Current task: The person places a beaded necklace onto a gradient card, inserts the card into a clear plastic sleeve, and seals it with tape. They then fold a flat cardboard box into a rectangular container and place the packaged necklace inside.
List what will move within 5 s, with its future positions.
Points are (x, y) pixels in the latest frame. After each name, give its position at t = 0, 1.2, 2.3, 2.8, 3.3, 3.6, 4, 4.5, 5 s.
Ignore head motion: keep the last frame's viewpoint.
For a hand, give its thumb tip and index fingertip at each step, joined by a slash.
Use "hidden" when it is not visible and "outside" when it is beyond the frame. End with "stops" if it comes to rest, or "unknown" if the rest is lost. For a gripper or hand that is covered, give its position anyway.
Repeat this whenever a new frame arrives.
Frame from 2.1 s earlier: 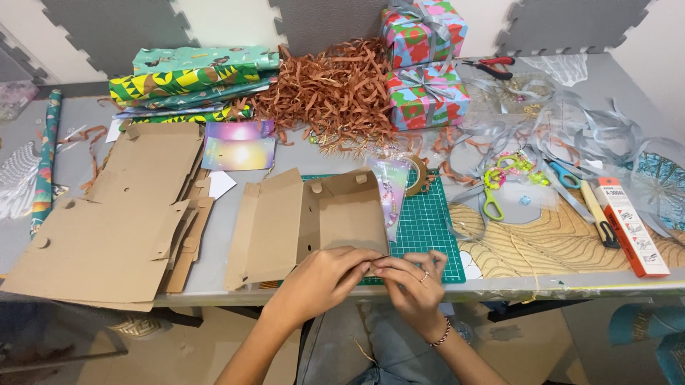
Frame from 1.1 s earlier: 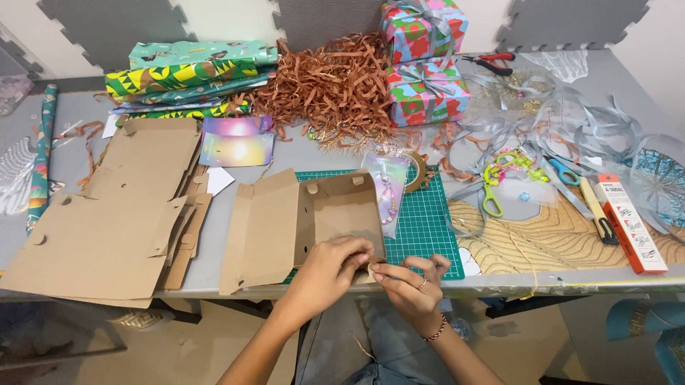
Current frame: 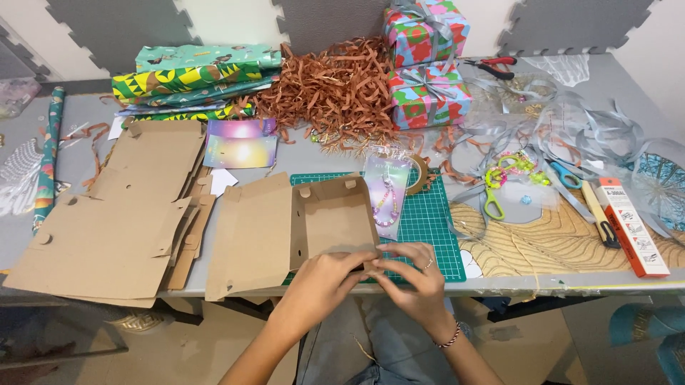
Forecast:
brown cardboard box with hinged lid: (296, 233) (294, 241) (284, 257) (277, 265) (278, 262) (277, 260) (282, 257) stops
left hand: (361, 275)/(378, 255) (359, 271)/(355, 261) (369, 253)/(361, 256) (350, 258)/(355, 233) (312, 289)/(306, 289) (319, 273)/(312, 281) (325, 270)/(321, 279) (320, 271)/(316, 282) (329, 268)/(323, 274)
right hand: (370, 271)/(374, 262) (369, 259)/(369, 265) (364, 229)/(363, 237) (375, 238)/(370, 226) (326, 284)/(321, 287) (326, 294)/(327, 297) (333, 291)/(337, 294) (330, 289)/(341, 292) (337, 284)/(333, 279)

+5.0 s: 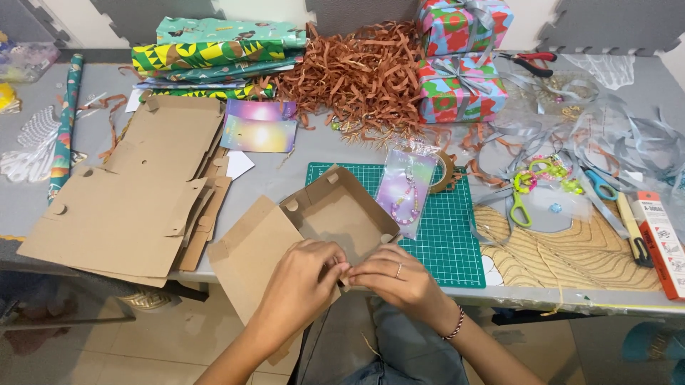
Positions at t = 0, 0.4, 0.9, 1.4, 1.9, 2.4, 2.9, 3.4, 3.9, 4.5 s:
brown cardboard box with hinged lid: (301, 246) (300, 246) (296, 249) (298, 246) (296, 229) (312, 227) (311, 229) (289, 249) stops
left hand: (346, 265)/(339, 272) (336, 282)/(338, 251) (320, 291)/(317, 251) (334, 302)/(330, 278) (262, 267)/(275, 272) (260, 240)/(265, 253) (299, 233)/(302, 219) (335, 275)/(333, 280) (327, 277)/(328, 283) (333, 287)/(344, 298)
right hand: (355, 284)/(351, 279) (348, 273)/(339, 250) (340, 281)/(338, 267) (331, 282)/(341, 280) (367, 210)/(363, 205) (374, 192)/(382, 206) (371, 221)/(377, 223) (360, 277)/(365, 264) (354, 269)/(350, 267) (344, 282)/(351, 278)

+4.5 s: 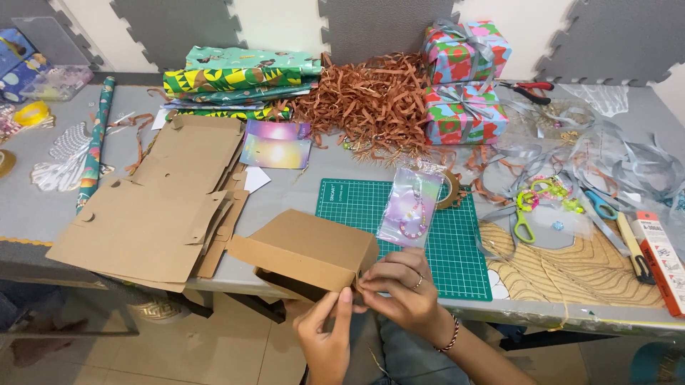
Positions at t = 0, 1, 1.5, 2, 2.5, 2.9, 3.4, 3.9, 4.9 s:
brown cardboard box with hinged lid: (305, 257) (302, 268) (316, 269) (348, 259) (346, 253) (347, 249) (351, 246) (361, 248) (363, 252)
left hand: (348, 292)/(357, 303) (385, 327)/(353, 272) (341, 318)/(327, 280) (317, 302)/(302, 283) (321, 290)/(331, 282) (321, 296)/(327, 295) (341, 296)/(334, 296) (338, 296)/(338, 300) (334, 297)/(331, 299)
right hand: (358, 286)/(365, 282) (365, 275)/(366, 270) (373, 251)/(362, 226) (396, 228)/(402, 197) (350, 302)/(350, 299) (357, 298)/(355, 294) (351, 294)/(351, 298) (351, 298)/(351, 294) (352, 300)/(345, 307)

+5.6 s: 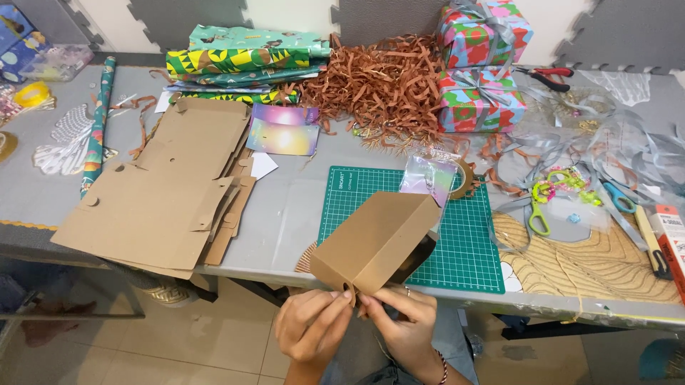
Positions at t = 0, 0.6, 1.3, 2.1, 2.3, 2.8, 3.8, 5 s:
brown cardboard box with hinged lid: (376, 244) (374, 246) (377, 245) (373, 243) (361, 242) (361, 244) (348, 248) (328, 208)
left hand: (350, 290)/(347, 296) (347, 292)/(340, 298) (354, 292)/(350, 297) (344, 292)/(344, 293) (350, 322)/(342, 321) (350, 295)/(359, 310) (335, 300)/(342, 317) (300, 239)/(272, 212)
right hand: (362, 294)/(359, 295) (357, 297)/(357, 298) (362, 296)/(358, 292) (375, 282)/(373, 286) (374, 282)/(368, 284) (364, 280)/(361, 284) (356, 282)/(353, 283) (397, 105)/(384, 69)

